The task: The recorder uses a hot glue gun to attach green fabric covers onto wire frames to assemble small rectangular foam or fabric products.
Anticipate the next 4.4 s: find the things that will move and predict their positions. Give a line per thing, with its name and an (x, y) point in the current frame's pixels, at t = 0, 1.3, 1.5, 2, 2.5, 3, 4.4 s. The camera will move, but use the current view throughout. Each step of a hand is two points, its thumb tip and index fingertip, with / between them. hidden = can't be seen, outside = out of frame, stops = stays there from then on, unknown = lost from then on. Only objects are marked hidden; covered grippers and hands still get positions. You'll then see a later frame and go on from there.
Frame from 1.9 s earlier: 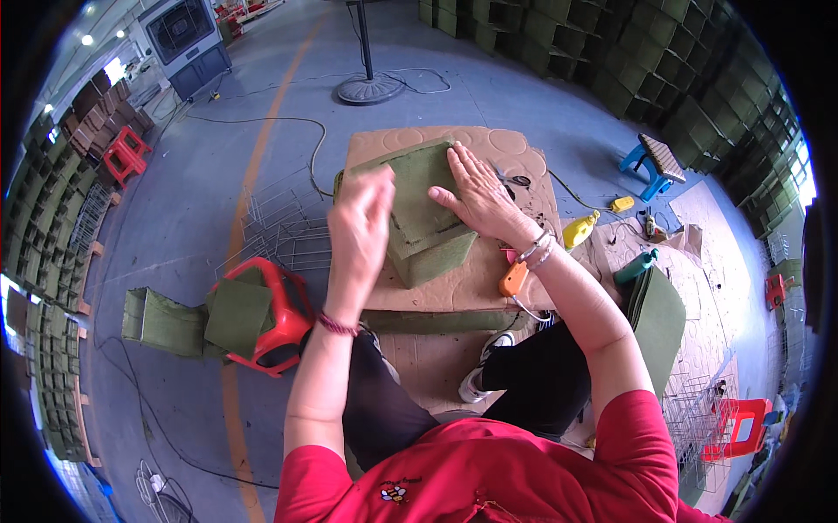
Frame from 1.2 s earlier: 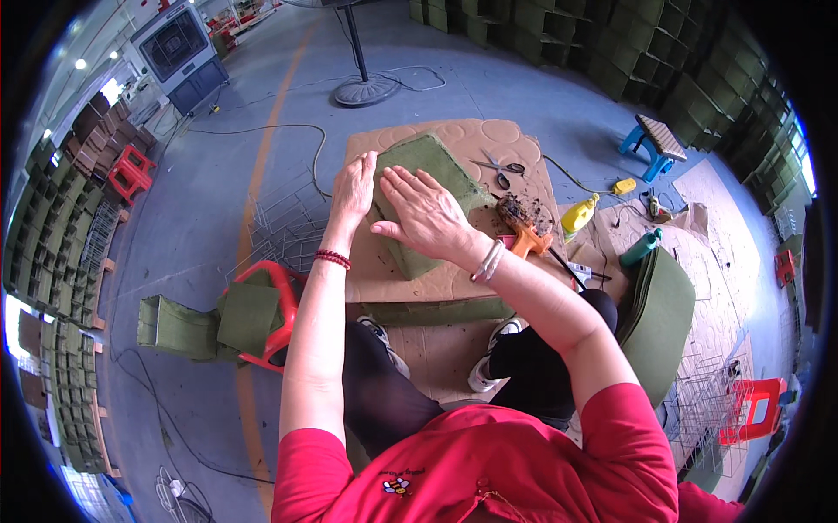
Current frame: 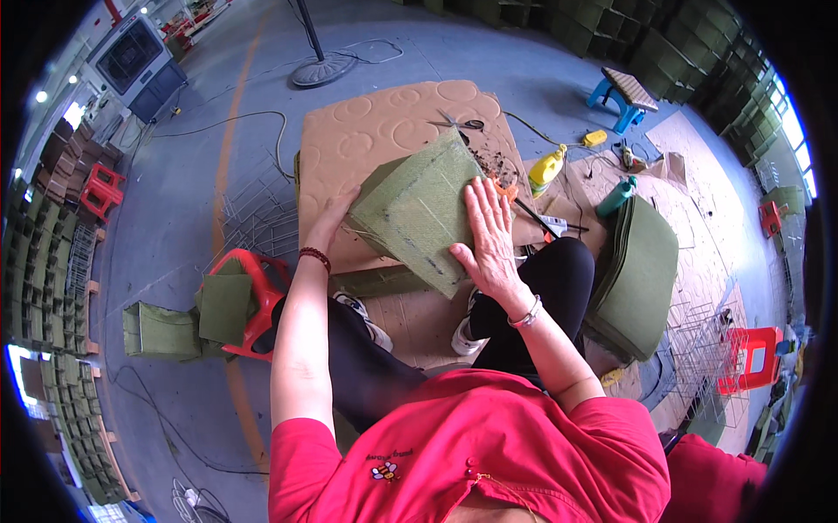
green fabric-covered box: (416, 213) (371, 189) (170, 255) (195, 425) (229, 387) (210, 377) (210, 377)
left hand: (357, 186)/(360, 194) (249, 183)/(266, 184) (95, 289)/(101, 275) (171, 439)/(177, 442) (230, 392)/(226, 392) (201, 293)/(198, 289) (254, 193)/(252, 202)
right hand: (445, 248)/(471, 186) (523, 204)/(486, 181) (502, 196)/(471, 177) (469, 222)/(454, 220) (472, 244)/(459, 246) (464, 255)/(457, 254) (475, 239)/(473, 229)

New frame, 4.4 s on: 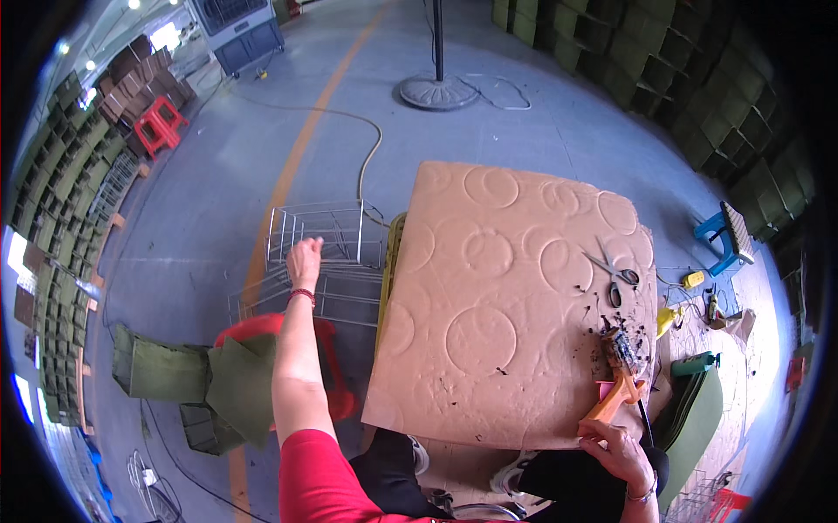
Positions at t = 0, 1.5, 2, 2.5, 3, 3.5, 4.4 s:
rectangular metal wire frame: (318, 235) (542, 355) (558, 371) (536, 372) (518, 353) (519, 343) (485, 325)
long green fabric sheet: (694, 425) (694, 425) (694, 425) (694, 425) (694, 425) (679, 454) (674, 448)
left hand: (320, 235)/(314, 244) (561, 369)/(558, 352) (548, 388)/(549, 369) (520, 360)/(515, 338) (492, 350)/(485, 335) (493, 345)/(485, 330) (466, 330)/(455, 321)
right hand: (586, 443)/(587, 425) (624, 423)/(631, 417) (622, 429)/(628, 422) (669, 439)/(668, 438) (630, 470)/(633, 486) (627, 468)/(627, 471) (642, 502)/(647, 509)

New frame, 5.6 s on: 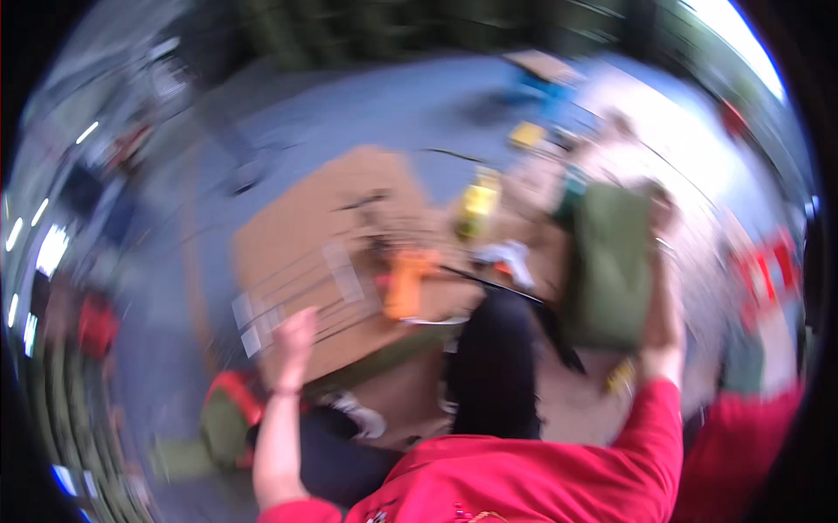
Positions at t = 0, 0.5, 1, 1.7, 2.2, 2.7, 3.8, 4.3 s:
long green fabric sheet: (615, 255) (386, 114) (267, 117) (306, 250) (331, 266) (329, 324) (255, 249) (301, 252)
left hand: (329, 304)/(332, 298) (327, 281)/(321, 264) (293, 178)/(259, 141) (316, 168)/(310, 149) (290, 234)/(291, 203) (254, 274)/(246, 239) (166, 188)/(151, 178) (254, 180)/(241, 169)
right hand: (677, 197)/(679, 194) (246, 97)/(250, 92) (140, 101)/(133, 103) (282, 235)/(286, 245) (216, 225)/(214, 221) (143, 288)/(140, 281) (378, 287)/(339, 282) (359, 291)/(355, 279)

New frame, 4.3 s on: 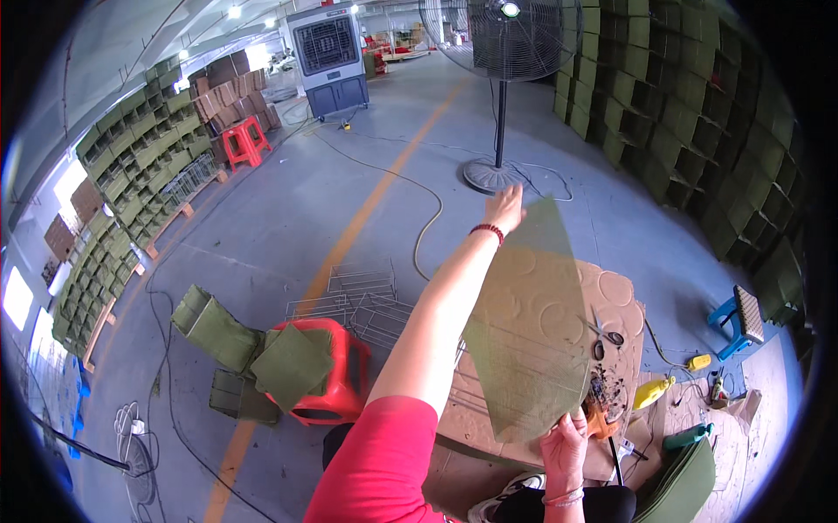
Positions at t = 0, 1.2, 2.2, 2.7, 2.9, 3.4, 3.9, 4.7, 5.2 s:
long green fabric sheet: (530, 327) (509, 330) (518, 329) (530, 328) (523, 322) (514, 310) (509, 311) stops
orange hot glue gun: (597, 416) (597, 416) (597, 416) (593, 417) (594, 411) (617, 437) (614, 458) (507, 471) (504, 465)
left hand: (524, 213)/(518, 190) (474, 358)/(480, 346) (518, 335)/(515, 322) (528, 336)/(523, 322) (516, 323)/(507, 312) (500, 317)/(500, 307) (496, 324)/(493, 319) stops
right hand: (564, 415)/(567, 402) (569, 434)/(568, 429) (564, 379)/(562, 373) (571, 420)/(582, 430) (580, 412)/(586, 420) (593, 451)/(600, 425) (580, 483)/(598, 439) (476, 497)/(485, 473) (471, 481)/(480, 463)

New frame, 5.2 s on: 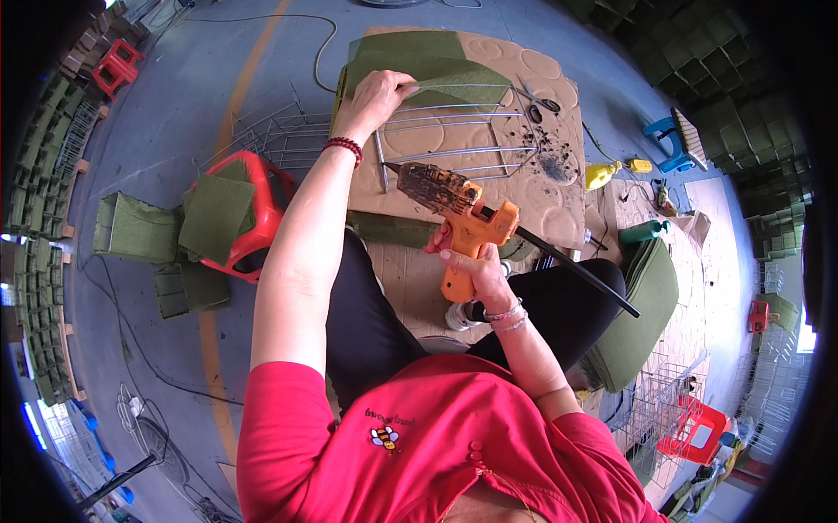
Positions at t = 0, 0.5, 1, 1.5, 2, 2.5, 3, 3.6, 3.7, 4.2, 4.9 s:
orange hot glue gun: (471, 220) (474, 218) (478, 218) (487, 220) (497, 223) (507, 223) (518, 225) (529, 225) (530, 225) (539, 225) (553, 226)
right hand: (440, 254)/(442, 231) (443, 253)/(445, 230) (449, 253)/(452, 229) (457, 252)/(459, 231) (467, 252)/(470, 229) (478, 249)/(479, 231) (488, 248)/(489, 229) (499, 245)/(503, 227) (500, 245)/(505, 227) (509, 243)/(513, 227) (524, 240)/(529, 224)

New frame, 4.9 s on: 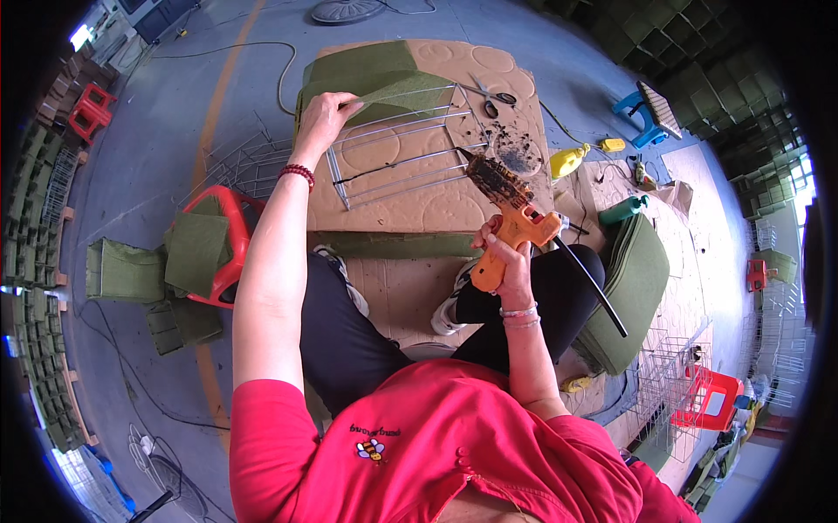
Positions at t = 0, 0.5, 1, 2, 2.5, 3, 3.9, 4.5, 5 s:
orange hot glue gun: (516, 220) (526, 218) (535, 217) (537, 218) (533, 221) (445, 232) (425, 235) (541, 224) (531, 221)
right hand: (489, 238)/(493, 221) (498, 234)/(502, 220) (506, 232)/(511, 219) (509, 231)/(514, 218) (506, 234)/(510, 219) (421, 268)/(424, 249) (402, 273)/(403, 251) (509, 233)/(514, 222) (503, 233)/(506, 224)

